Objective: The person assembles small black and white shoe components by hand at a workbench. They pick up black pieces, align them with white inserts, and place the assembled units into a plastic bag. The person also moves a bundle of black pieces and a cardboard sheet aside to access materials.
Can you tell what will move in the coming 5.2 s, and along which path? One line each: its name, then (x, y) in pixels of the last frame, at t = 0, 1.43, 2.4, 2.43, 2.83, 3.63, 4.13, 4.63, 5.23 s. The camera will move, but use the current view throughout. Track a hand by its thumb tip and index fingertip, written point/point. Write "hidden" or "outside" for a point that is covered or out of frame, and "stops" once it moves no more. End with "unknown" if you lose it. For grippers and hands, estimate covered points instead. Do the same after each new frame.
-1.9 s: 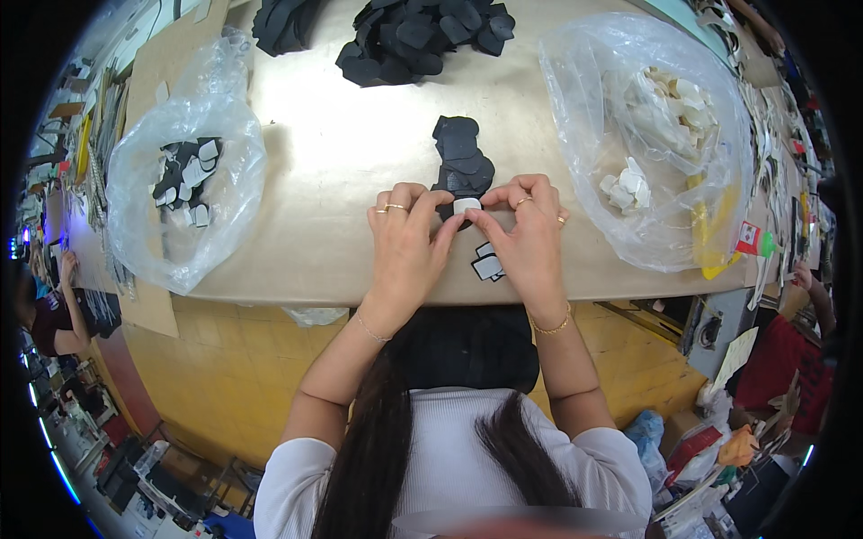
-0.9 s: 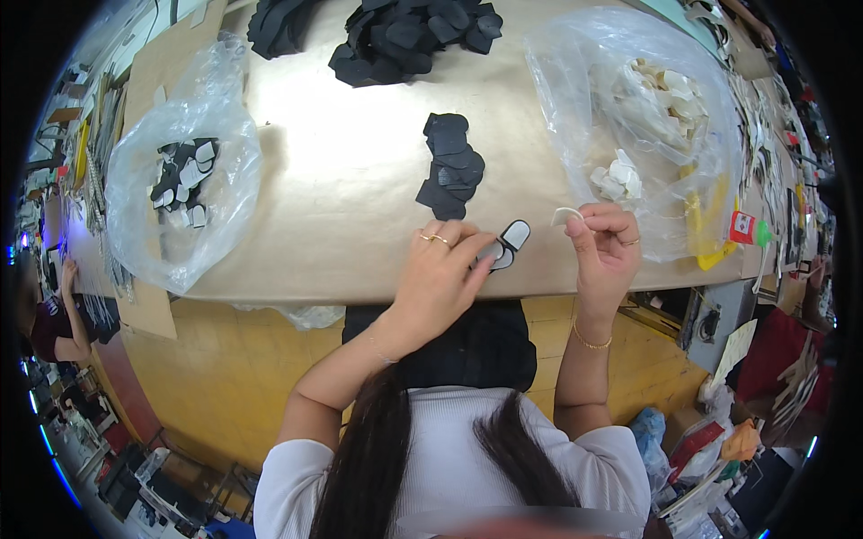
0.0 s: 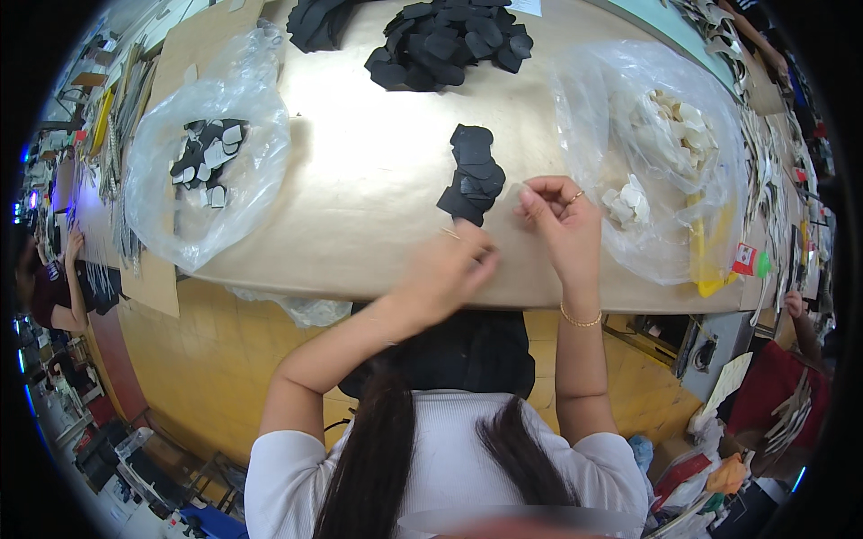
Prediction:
white insert: (523, 205) (469, 221) (467, 247) (465, 240) (219, 164) hidden hidden hidden hidden
black shoe piece: (468, 216) (469, 226) (469, 245) (467, 238) (219, 165) hidden hidden hidden hidden
white insert: hidden hidden (505, 202) (505, 191) (469, 202) (469, 176) stops
left hand: (487, 255)/(477, 246) (456, 260)/(463, 234) (450, 251)/(458, 234) (443, 246)/(449, 229) (232, 172)/(217, 163) (439, 205)/(445, 179) (447, 212)/(462, 187) (460, 194)/(459, 161) (459, 194)/(458, 164)
right hand: (521, 192)/(522, 185) (488, 215)/(502, 211) (504, 212)/(509, 207) (507, 198)/(511, 195) (480, 190)/(482, 184) (473, 166)/(485, 176) (492, 165)/(503, 155) (474, 174)/(486, 160) (478, 179)/(482, 167)

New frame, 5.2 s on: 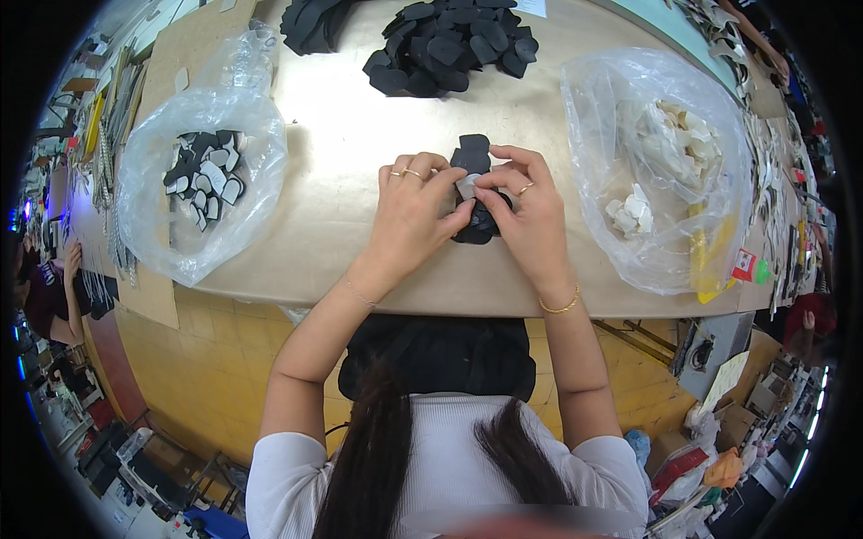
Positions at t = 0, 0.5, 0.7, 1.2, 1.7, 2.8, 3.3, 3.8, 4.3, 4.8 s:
white insert: (468, 186) (219, 174) hidden hidden hidden hidden hidden hidden hidden hidden
black shoe piece: (467, 189) (219, 175) hidden hidden hidden hidden hidden hidden hidden hidden
white insert: hidden (487, 190) (479, 195) (478, 196) (477, 190) (345, 183) (285, 187) (469, 257) (476, 284) (480, 298)
black shoe piece: hidden hidden hidden (470, 184) (470, 184) (342, 177) (283, 182) (466, 254) (476, 281) (479, 286)
left hand: (462, 204)/(461, 174) (227, 188)/(198, 171) (270, 185)/(239, 158) (453, 236)/(467, 196) (460, 234)/(475, 199) (336, 181)/(335, 163) (260, 194)/(257, 174) (447, 254)/(453, 239) (467, 265)/(474, 273) (474, 269)/(473, 277)
right hand: (481, 190)/(485, 177) (496, 180)/(505, 180) (490, 187)/(504, 181) (487, 187)/(498, 179) (487, 190)/(495, 178) (643, 208)/(647, 193) (641, 218)/(646, 206) (510, 270)/(516, 252) (487, 281)/(494, 269) (499, 293)/(506, 287)

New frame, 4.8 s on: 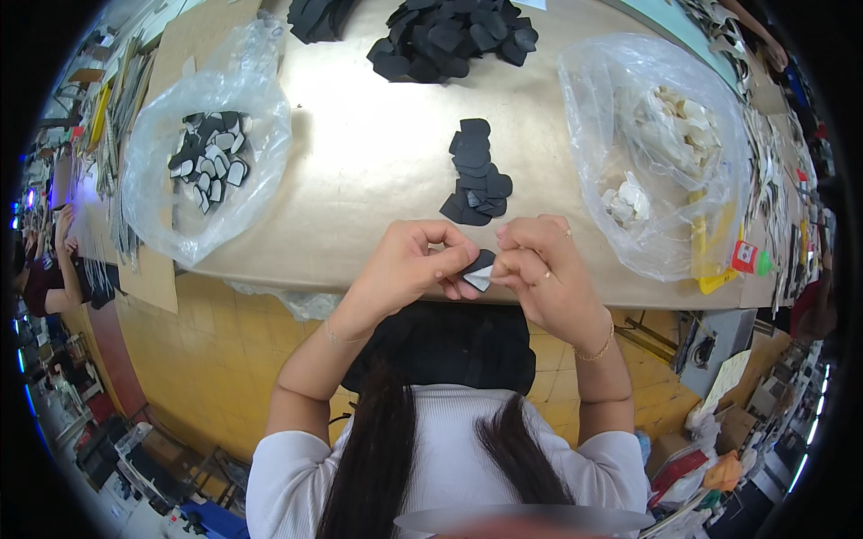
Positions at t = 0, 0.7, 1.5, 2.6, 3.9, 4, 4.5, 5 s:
white insert: (480, 278) (481, 258) (476, 257) (471, 259) hidden hidden hidden hidden
small bunch of white inserts: hidden hidden hidden (636, 193) (644, 185) (644, 182) (639, 206) (630, 237)
left hand: (474, 248)/(473, 257) (447, 287)/(452, 269) (464, 302)/(472, 268) (467, 272)/(467, 245) (638, 199)/(630, 176) (642, 196)/(636, 172) (628, 197)/(632, 172) (619, 229)/(613, 232)
right hand: (499, 273)/(506, 266) (490, 258)/(496, 236) (484, 257)/(486, 236) (633, 212)/(641, 202) (649, 207)/(660, 199) (645, 209)/(659, 199) (669, 185)/(672, 175) (656, 240)/(645, 217)

